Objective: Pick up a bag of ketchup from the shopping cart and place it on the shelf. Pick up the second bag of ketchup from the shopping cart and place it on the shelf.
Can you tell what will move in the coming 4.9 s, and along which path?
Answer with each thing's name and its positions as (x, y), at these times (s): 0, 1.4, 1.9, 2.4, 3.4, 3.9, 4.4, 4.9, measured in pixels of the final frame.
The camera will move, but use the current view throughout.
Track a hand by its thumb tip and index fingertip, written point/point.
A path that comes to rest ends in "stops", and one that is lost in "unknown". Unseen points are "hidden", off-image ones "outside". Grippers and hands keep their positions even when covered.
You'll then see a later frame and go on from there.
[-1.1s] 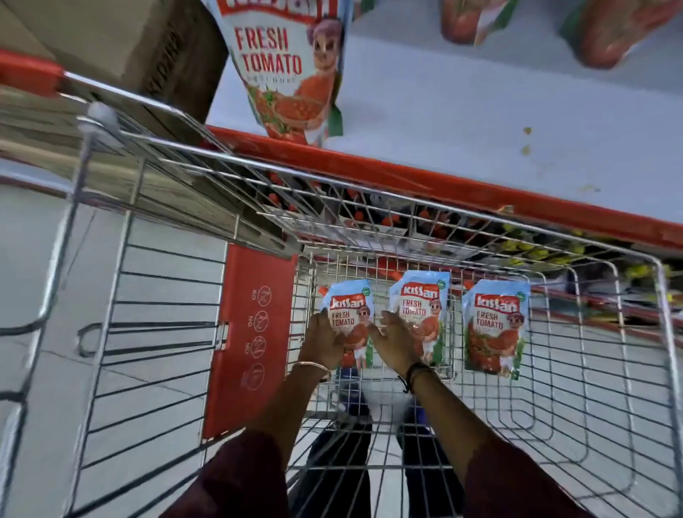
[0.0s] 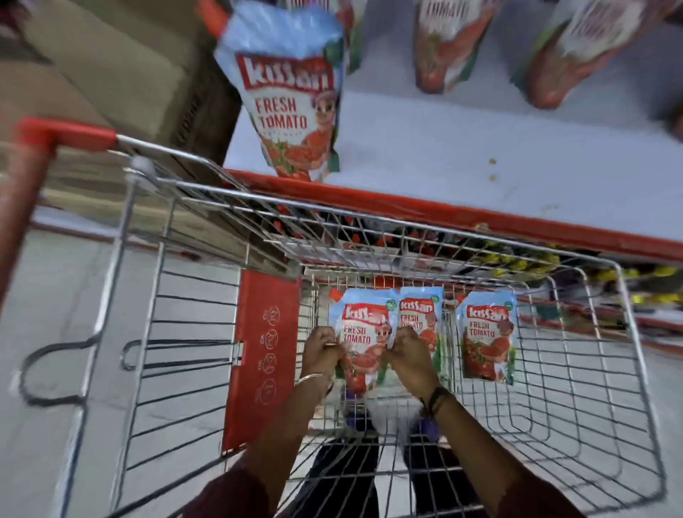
Kissan tomato ketchup pouch: (363, 336) (454, 136) (456, 137) (450, 141) stops
Kissan tomato ketchup pouch: (422, 323) (422, 323) (422, 323) (422, 323) (425, 332) (490, 314) (661, 200) (649, 147)
left hand: (345, 351)/(338, 340) (420, 148)/(403, 128) (424, 162)/(398, 120) (413, 311)/(397, 295) (411, 346)/(401, 332) (461, 331)/(452, 317) (581, 213)/(595, 196) (576, 163)/(588, 143)
right hand: (376, 353)/(385, 343) (474, 159)/(494, 147) (467, 173)/(507, 142) (463, 321)/(462, 316) (435, 341)/(442, 345) (507, 331)/(518, 324) (665, 215)/outside (657, 170)/outside

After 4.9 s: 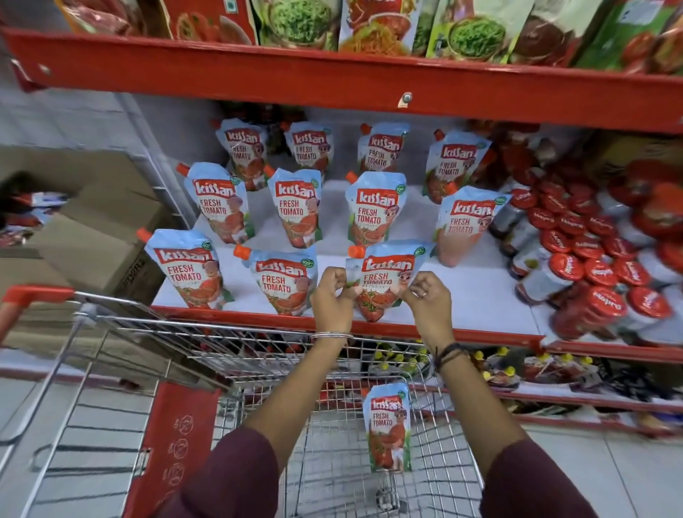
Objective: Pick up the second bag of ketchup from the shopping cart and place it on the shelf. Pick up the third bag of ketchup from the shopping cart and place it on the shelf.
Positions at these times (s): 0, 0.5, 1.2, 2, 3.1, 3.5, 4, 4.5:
Kissan tomato ketchup pouch: (387, 426) (387, 426) (387, 426) (386, 422) (433, 375) (498, 298) (484, 287) (487, 295)
left hand: (355, 288)/(351, 279) (350, 301)/(350, 290) (356, 378)/(351, 362) (369, 432)/(364, 429) (414, 388)/(409, 376) (476, 312)/(474, 305) (462, 296)/(457, 287) (467, 308)/(463, 296)
right hand: (395, 289)/(407, 287) (391, 300)/(399, 292) (409, 391)/(407, 381) (389, 431)/(402, 430) (437, 397)/(452, 380) (500, 319)/(520, 306) (486, 305)/(508, 292) (486, 314)/(508, 304)

